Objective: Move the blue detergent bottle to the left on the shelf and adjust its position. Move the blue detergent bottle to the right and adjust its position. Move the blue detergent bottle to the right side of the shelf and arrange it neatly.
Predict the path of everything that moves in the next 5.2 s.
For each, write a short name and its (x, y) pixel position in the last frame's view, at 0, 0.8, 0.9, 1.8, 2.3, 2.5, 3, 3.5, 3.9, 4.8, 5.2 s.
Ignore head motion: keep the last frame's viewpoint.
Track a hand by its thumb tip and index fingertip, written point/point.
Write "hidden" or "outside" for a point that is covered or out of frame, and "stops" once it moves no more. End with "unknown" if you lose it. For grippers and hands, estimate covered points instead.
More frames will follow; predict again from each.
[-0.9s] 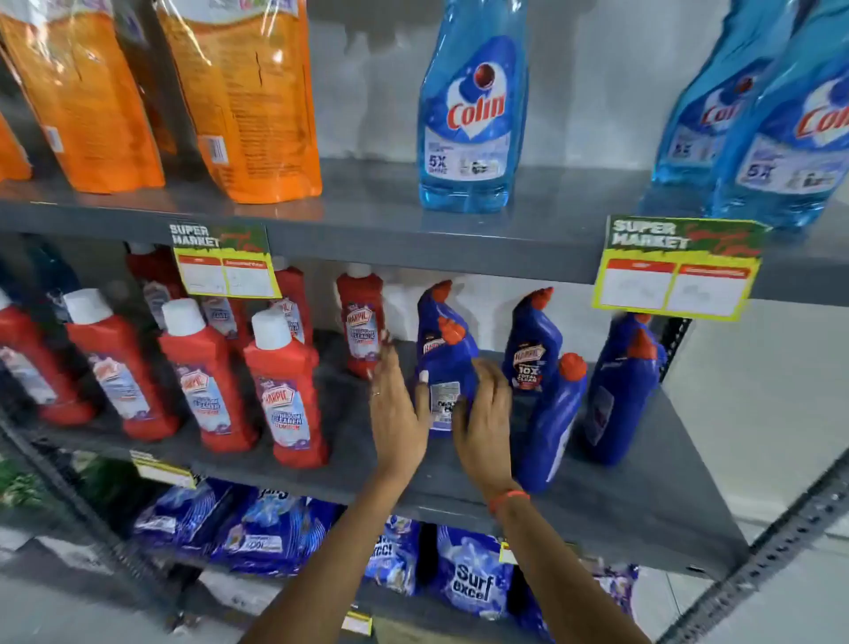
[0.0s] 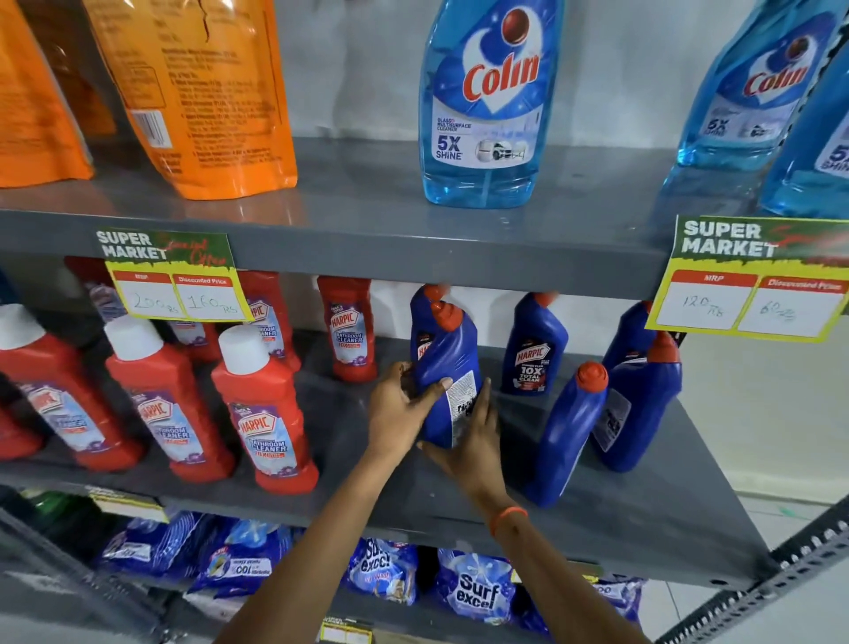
blue Harpic bottle with red cap: (447, 380) (439, 386) (435, 390) stops
blue Harpic bottle with red cap: (568, 436) (568, 436) (568, 436) (568, 436) (563, 424) (571, 406) (568, 400) (566, 417) (554, 416) stops
blue Harpic bottle with red cap: (635, 405) (635, 405) (635, 405) (635, 405) (635, 405) (635, 405) (635, 405) (635, 405) (635, 405) (666, 406) (698, 405)
left hand: (450, 382)/(425, 371) (447, 393)/(433, 364) (446, 398)/(428, 366) (526, 409)/(490, 355) (592, 421)/(553, 394) (583, 404)/(567, 373) (616, 387)/(569, 364) (568, 416)/(562, 377) (559, 418)/(547, 374) (679, 405)/(645, 346) (730, 399)/(688, 373)
right hand: (419, 448)/(482, 384) (447, 426)/(455, 382) (447, 428)/(455, 383) (579, 436)/(580, 397) (566, 471)/(562, 441) (567, 472)/(567, 439) (546, 469)/(579, 452) (550, 472)/(571, 430) (539, 470)/(561, 442) (645, 445)/(657, 425) (665, 447)/(696, 409)

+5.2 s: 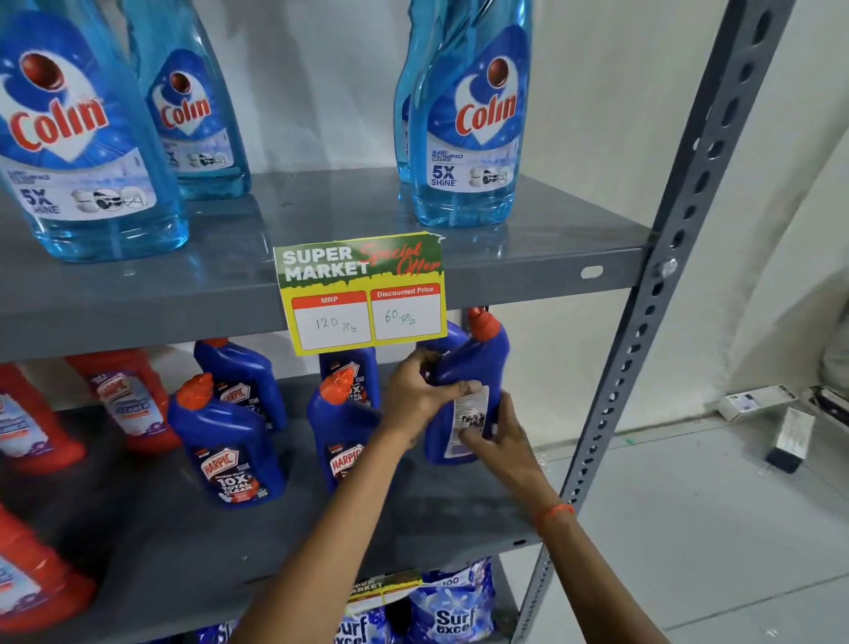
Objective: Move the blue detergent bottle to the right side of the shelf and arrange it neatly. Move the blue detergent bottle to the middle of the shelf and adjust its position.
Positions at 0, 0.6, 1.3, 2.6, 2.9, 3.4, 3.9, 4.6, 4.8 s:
blue Harpic bottle with red cap: (344, 430) (344, 430) (344, 430) (344, 430) (344, 430) (356, 458) (356, 482) stops
blue Harpic bottle with red cap: (466, 392) (472, 400) (462, 405) (487, 460) stops
left hand: (478, 382)/(450, 366) (464, 381)/(468, 371) (466, 445)/(451, 423) (451, 503)/(434, 473) (324, 469)/(294, 446) (349, 501)/(335, 480) (351, 532)/(332, 494) (203, 445)/(193, 438) (219, 457)/(223, 450)
right hand: (449, 437)/(473, 394) (467, 439)/(477, 405) (479, 443)/(476, 421) (493, 508)/(508, 463) (379, 476)/(385, 430) (372, 479)/(372, 470) (371, 502)/(377, 485) (224, 463)/(258, 425) (241, 474)/(261, 449)

